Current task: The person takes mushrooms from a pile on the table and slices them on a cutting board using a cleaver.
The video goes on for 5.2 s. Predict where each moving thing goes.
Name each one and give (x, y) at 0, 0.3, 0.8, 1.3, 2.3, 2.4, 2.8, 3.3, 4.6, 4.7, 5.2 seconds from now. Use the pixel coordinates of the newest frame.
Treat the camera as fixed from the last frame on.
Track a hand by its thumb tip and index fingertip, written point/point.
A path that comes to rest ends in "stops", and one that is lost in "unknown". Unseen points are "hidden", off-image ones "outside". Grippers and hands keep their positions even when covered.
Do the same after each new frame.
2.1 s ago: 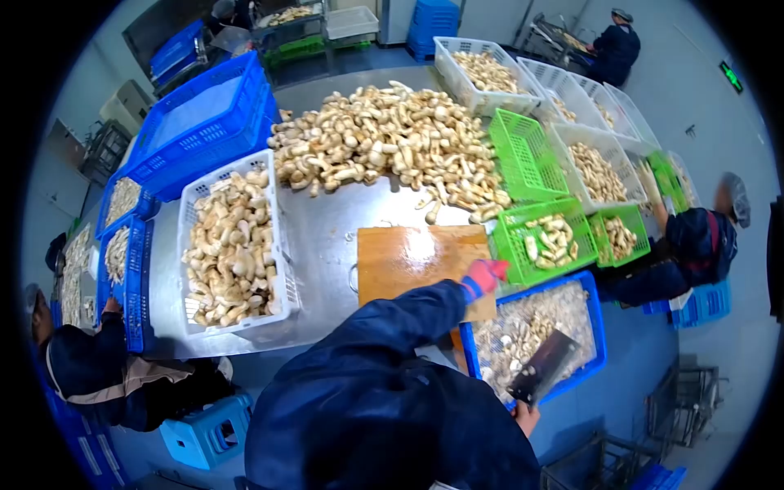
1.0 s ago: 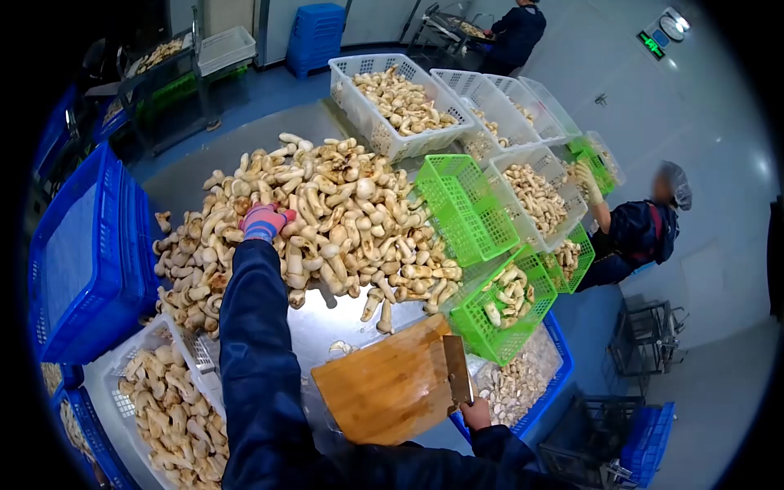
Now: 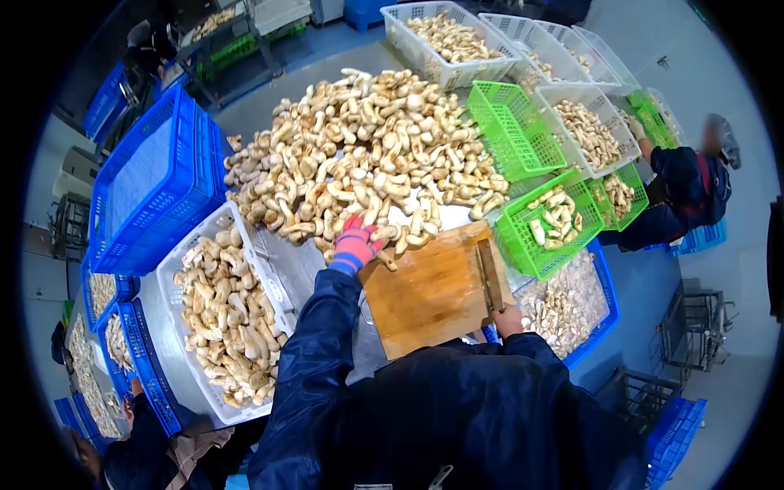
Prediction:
steel cleaver: (489, 277) (489, 275) (489, 275) (485, 277) (460, 299) (468, 292) (468, 295) (463, 314) (481, 289) (473, 296) (473, 285)
handful of pale mushrooms: (370, 233) (388, 251) hidden hidden hidden hidden hidden hidden hidden hidden hidden
slender pale mushroom: hidden hidden (404, 267) (438, 305) (447, 298) (440, 301) (448, 298) hidden (450, 302) (449, 304) hidden
left hand: (381, 245)/(376, 228) (385, 264)/(393, 259) (404, 285)/(392, 255) (429, 315)/(428, 297) (443, 316)/(437, 301) (441, 315)/(433, 300) (447, 301)/(441, 297) (443, 300)/(437, 295) (444, 296)/(443, 292) (443, 299)/(443, 293) (398, 278)/(395, 265)
right hand: (495, 310)/(498, 309) (497, 308)/(498, 306) (499, 311)/(497, 308) (499, 309)/(498, 307) (488, 324)/(487, 321) (489, 320)/(488, 318) (489, 325)/(488, 324) (494, 344)/(494, 342) (496, 329)/(498, 327) (494, 329)/(494, 327) (492, 316)/(492, 313)

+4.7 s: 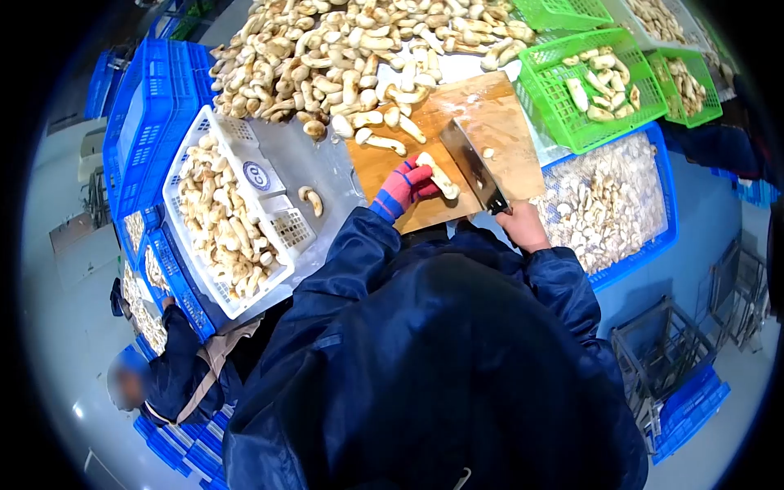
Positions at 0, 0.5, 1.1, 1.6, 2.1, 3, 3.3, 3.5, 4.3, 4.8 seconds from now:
steel cleaver: (472, 165) (474, 152) (441, 177) (391, 161) (422, 169) (400, 192) (406, 192) (406, 191) (420, 169) (419, 178)
slender pale mushroom: (439, 175) hidden hidden hidden (383, 181) hidden hidden hidden (268, 206) hidden
slender small-capped mushroom: (382, 142) (387, 145) (407, 181) (402, 184) (396, 176) (387, 177) (391, 180) (392, 181) (287, 190) hidden
left hand: (428, 168)/(432, 161) (378, 145)/(372, 130) (406, 200)/(397, 192) (403, 198)/(393, 191) (400, 178)/(394, 181) (398, 190)/(395, 187) (396, 188)/(393, 188) (392, 183)/(391, 186) (284, 205)/(286, 202) (209, 156)/(190, 155)
right hand: (499, 213)/(502, 210) (500, 195)/(502, 191) (486, 216)/(484, 210) (441, 192)/(444, 191) (463, 206)/(466, 203) (451, 222)/(451, 216) (459, 228)/(459, 222) (456, 224)/(457, 220) (458, 196)/(460, 189) (463, 203)/(463, 192)

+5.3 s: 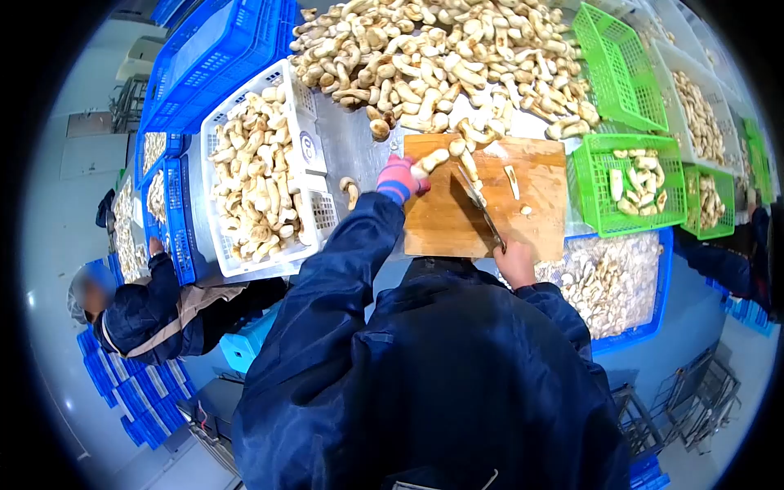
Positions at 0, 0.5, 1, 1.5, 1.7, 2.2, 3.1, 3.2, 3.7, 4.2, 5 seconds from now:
steel cleaver: (479, 206) (464, 212) (453, 202) (449, 205) (457, 199) (463, 206) (457, 207) (465, 214) (460, 209) (468, 179) (463, 183)
thick white-capped mushroom: (430, 162) (432, 205) (427, 202) (435, 203) (440, 201) (439, 201) (438, 201) (439, 203) (438, 201) (439, 205) (349, 177)
small curved mushroom: (350, 191) (350, 191) (350, 191) (350, 191) (350, 191) (350, 191) (350, 191) (350, 191) (350, 191) (350, 191) (392, 180)
left hand: (427, 187)/(411, 161) (436, 230)/(418, 206) (435, 220)/(418, 210) (435, 207)/(430, 207) (438, 204)/(434, 204) (444, 203)/(444, 196) (441, 210)/(446, 204) (445, 213)/(449, 209) (448, 215)/(453, 211) (435, 213)/(439, 202) (351, 177)/(336, 171)
right hand: (500, 248)/(500, 237) (493, 253)/(496, 252) (476, 242)/(480, 243) (483, 241)/(488, 240) (487, 238)/(489, 238) (503, 245)/(506, 241) (500, 244)/(503, 235) (505, 254)/(509, 245) (498, 242)/(502, 240) (492, 216)/(491, 213) (486, 222)/(487, 213)

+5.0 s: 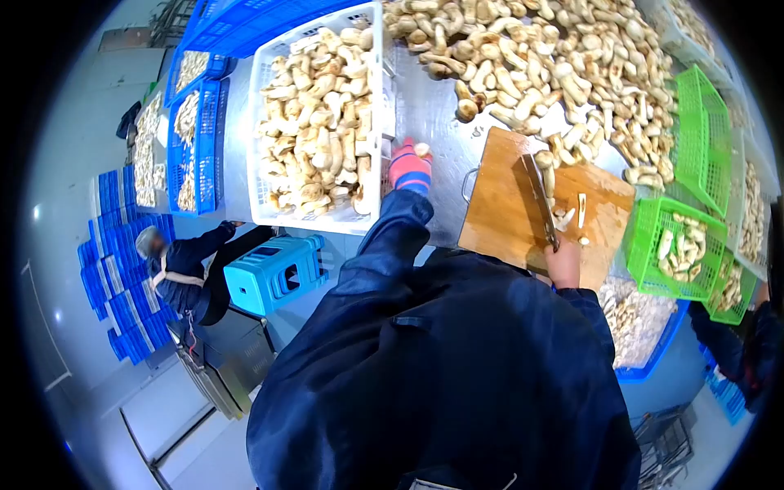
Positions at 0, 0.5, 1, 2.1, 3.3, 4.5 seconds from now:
steel cleaver: (539, 198) (533, 201) (528, 201) (519, 215) (520, 201) (538, 222)
thick white-capped mushroom: (421, 151) (487, 203) (484, 207) (486, 218) (305, 91) hidden
small curved mushroom: (468, 169) (499, 172) (503, 174) (503, 185) (289, 84) hidden
tan round-capped mushroom: (548, 173) (548, 173) (548, 173) (548, 173) (548, 173) (504, 194)
left hand: (425, 153)/(410, 142) (488, 180)/(492, 184) (497, 183)/(493, 178) (503, 202)/(508, 192) (276, 77)/(287, 74) (497, 205)/(496, 190)
right hand: (550, 246)/(553, 236) (543, 251)/(545, 251) (538, 249)/(539, 245) (538, 271)/(540, 268) (542, 246)/(544, 233) (548, 275)/(548, 269)

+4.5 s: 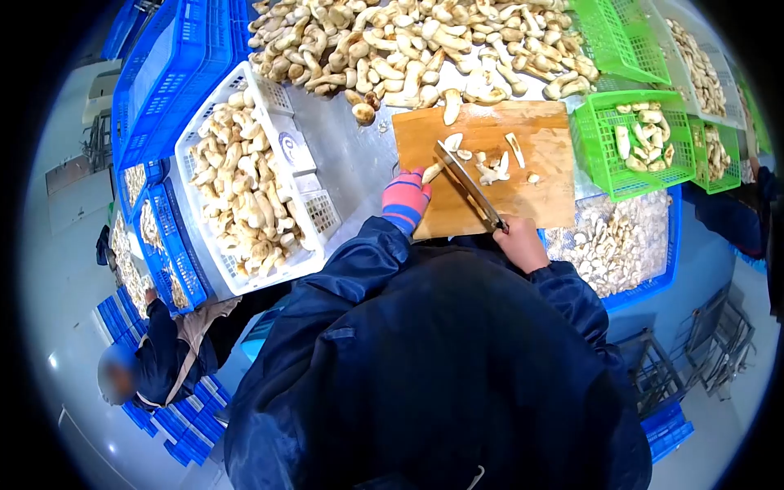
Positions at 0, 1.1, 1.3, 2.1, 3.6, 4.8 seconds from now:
steel cleaver: (468, 184) (439, 188) (450, 202) (453, 203) (468, 165) (445, 189)
tan round-capped mushroom: (431, 173) (421, 170) (419, 169) (421, 170) (397, 203) (429, 213)
brown-capped mushroom: (361, 109) (361, 109) (361, 109) (361, 109) (415, 158) hidden
left hand: (426, 186)/(421, 173) (438, 185)/(430, 175) (435, 187)/(440, 180) (438, 182)/(426, 169) (407, 176)/(415, 158) (430, 190)/(424, 179)
right hand: (502, 229)/(500, 224) (480, 228)/(484, 224) (492, 249)/(495, 242) (492, 251)/(491, 244) (494, 211)/(495, 204) (490, 230)/(495, 224)

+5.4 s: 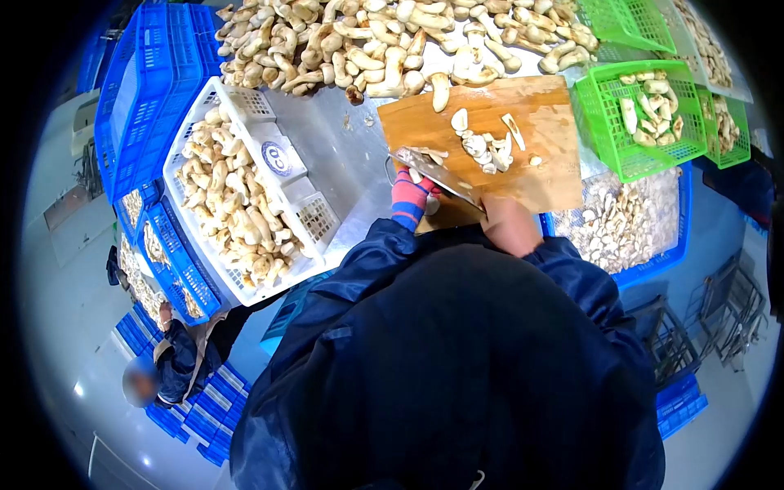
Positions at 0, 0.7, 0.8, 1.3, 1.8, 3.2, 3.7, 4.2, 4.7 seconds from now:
steel cleaver: (437, 175) (428, 160) (441, 148) (462, 180) (447, 155) (463, 171) (439, 190) (453, 198) (470, 155)
brown-capped mushroom: (416, 171) (420, 165) (424, 166) (424, 177) (234, 240) hidden hidden hidden hidden
short tan-capped mushroom: hidden hidden hidden hidden hidden (429, 182) (427, 170) (425, 161) (432, 171)
left hand: (431, 177)/(419, 165) (433, 176)/(423, 166) (428, 181)/(419, 169) (421, 193)/(414, 177) (246, 244)/(235, 240) (428, 181)/(424, 159) (431, 174)/(426, 163) (427, 170)/(424, 165) (431, 171)/(420, 174)
right hand: (488, 213)/(488, 207) (475, 197)/(477, 197) (479, 191)/(481, 190) (505, 216)/(510, 214) (485, 196)/(488, 188) (499, 214)/(500, 209) (486, 231)/(492, 224) (499, 243)/(503, 239) (498, 204)/(500, 200)

